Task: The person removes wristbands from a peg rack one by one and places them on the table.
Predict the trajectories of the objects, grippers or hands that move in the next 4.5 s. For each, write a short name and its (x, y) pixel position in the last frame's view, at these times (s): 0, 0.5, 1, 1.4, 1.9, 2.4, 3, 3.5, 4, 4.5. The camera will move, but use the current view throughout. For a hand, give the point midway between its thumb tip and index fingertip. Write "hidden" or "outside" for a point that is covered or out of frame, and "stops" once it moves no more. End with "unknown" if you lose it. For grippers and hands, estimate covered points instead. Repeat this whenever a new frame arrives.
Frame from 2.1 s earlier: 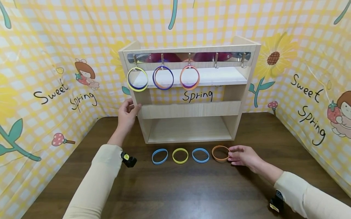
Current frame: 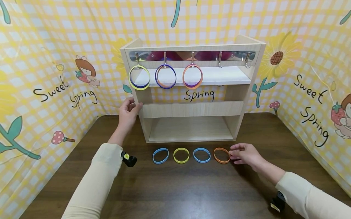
orange wristband: (192, 77) (192, 77) (192, 77) (192, 77) (192, 77) (193, 78) (192, 76) (196, 74) (213, 87) (229, 111)
right hand: (223, 149) (219, 133) (207, 117) (197, 98) (192, 88) (193, 84) (193, 81) (197, 78) (215, 91) (229, 113)

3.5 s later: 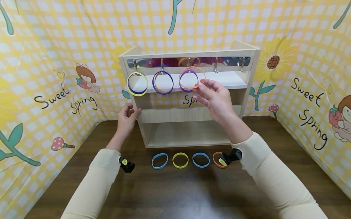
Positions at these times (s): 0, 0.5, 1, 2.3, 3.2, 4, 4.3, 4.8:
orange wristband: (192, 79) (210, 92) (226, 114) (244, 151) (243, 159) (241, 160) stops
right hand: (193, 83) (211, 96) (227, 117) (244, 150) (242, 158) (240, 159) (241, 159) (242, 155)

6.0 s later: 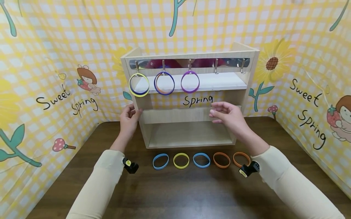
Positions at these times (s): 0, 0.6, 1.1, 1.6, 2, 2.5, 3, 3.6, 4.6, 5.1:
purple wristband: (190, 82) (190, 82) (189, 82) (188, 83) (189, 83) (192, 80) (186, 114) (172, 156) (163, 185) (163, 186)
right hand: (205, 108) (195, 90) (190, 87) (189, 89) (191, 85) (195, 83) (190, 111) (174, 152) (165, 179) (164, 180)

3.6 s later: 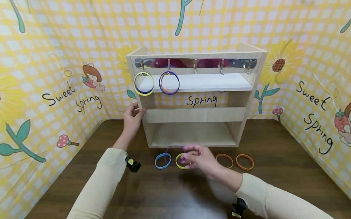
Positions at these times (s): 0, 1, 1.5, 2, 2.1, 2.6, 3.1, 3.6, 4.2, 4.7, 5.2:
purple wristband: (175, 156) (165, 185) stops
right hand: (177, 152) (167, 179) (166, 180) (168, 180) (168, 179) (170, 150) (172, 110) (170, 94) (169, 90) (169, 86) (174, 92)

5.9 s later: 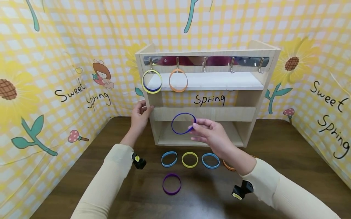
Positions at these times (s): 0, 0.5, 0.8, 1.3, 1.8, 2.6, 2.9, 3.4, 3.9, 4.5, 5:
dark blue wristband: (184, 123) (189, 138) (191, 150) (192, 169) (194, 176) (195, 180) stops
right hand: (187, 123) (192, 138) (193, 149) (194, 164) (195, 171) (195, 175) (195, 176) (195, 176) (194, 160) (186, 119) (183, 93)

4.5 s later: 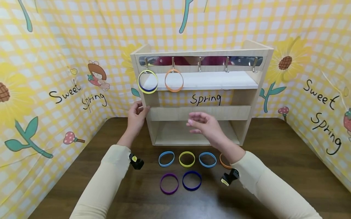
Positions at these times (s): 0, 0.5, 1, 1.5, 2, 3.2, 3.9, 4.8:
orange wristband: (174, 81) (174, 81) (174, 81) (174, 81) (174, 77) (203, 121) (211, 156) (215, 176)
right hand: (183, 118) (179, 93) (175, 88) (173, 88) (176, 82) (205, 122) (212, 154) (215, 171)

